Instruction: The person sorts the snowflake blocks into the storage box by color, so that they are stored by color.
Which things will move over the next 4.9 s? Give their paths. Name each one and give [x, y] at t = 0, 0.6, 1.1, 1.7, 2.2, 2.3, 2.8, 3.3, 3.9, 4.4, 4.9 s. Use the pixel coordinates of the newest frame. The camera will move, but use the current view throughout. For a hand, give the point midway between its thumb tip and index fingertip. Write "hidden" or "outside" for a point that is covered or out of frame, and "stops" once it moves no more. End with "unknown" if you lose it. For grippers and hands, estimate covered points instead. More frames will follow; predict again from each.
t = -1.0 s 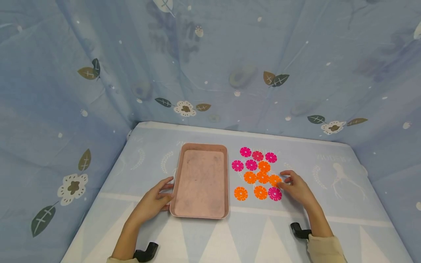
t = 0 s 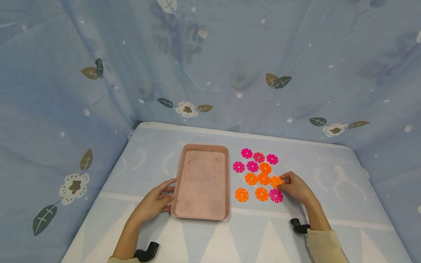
orange snowflake block: [276, 182] [279, 182] [274, 178] [255, 162] [232, 150] [226, 149] [201, 146] [192, 154] stops
right hand: [278, 183] [282, 181] [277, 177] [259, 160] [234, 149] [229, 147] [203, 146] [194, 153] [197, 153] [209, 149] [236, 154]

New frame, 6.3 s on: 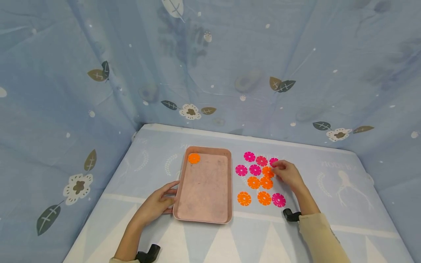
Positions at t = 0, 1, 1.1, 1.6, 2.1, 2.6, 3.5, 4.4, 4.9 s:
orange snowflake block: [268, 172] [269, 171] [269, 171] [267, 168] [253, 155] [229, 145] [206, 156] stops
right hand: [271, 168] [272, 171] [272, 171] [270, 166] [256, 154] [232, 143] [209, 154] [215, 149] [231, 149]

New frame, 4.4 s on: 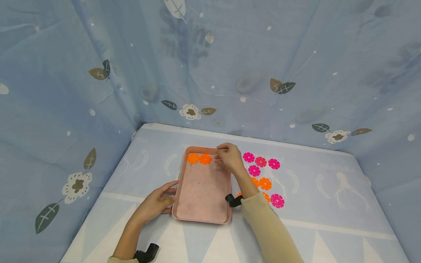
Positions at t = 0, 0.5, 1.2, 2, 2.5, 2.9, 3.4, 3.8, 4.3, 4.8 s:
orange snowflake block: [265, 183] [265, 183] [265, 183] [265, 183] [265, 183] [265, 183] [267, 183] [267, 184] [266, 182] [259, 172]
right hand: [215, 149] [231, 150] [256, 163] [269, 175] [265, 184] [265, 184] [269, 181] [269, 181] [269, 179] [262, 170]

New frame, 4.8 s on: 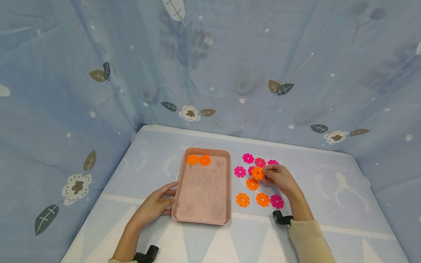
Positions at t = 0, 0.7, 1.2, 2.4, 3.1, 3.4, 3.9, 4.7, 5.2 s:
orange snowflake block: [258, 173] [243, 163] [231, 155] [219, 160] stops
right hand: [261, 171] [247, 161] [235, 153] [221, 156] [234, 151] [244, 157] [258, 171] [261, 196] [261, 200]

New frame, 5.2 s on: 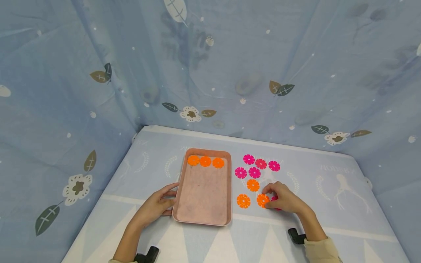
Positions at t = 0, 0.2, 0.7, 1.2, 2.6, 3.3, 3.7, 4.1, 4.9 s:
orange snowflake block: [263, 201] [263, 201] [264, 200] [264, 199] [225, 160] [195, 163] [192, 172] stops
right hand: [262, 201] [262, 201] [263, 198] [264, 194] [228, 158] [198, 161] [194, 168] [196, 168] [222, 164]

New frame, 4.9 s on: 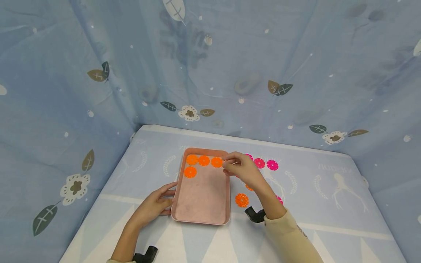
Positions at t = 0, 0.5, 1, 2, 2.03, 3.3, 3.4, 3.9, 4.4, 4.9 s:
orange snowflake block: [242, 200] [242, 200] [242, 200] [241, 200] [242, 200] [243, 191] [242, 187] [230, 165] [210, 158] [203, 165]
right hand: [221, 163] [239, 174] [243, 191] [243, 199] [243, 199] [246, 188] [245, 183] [233, 163] [212, 156] [205, 163]

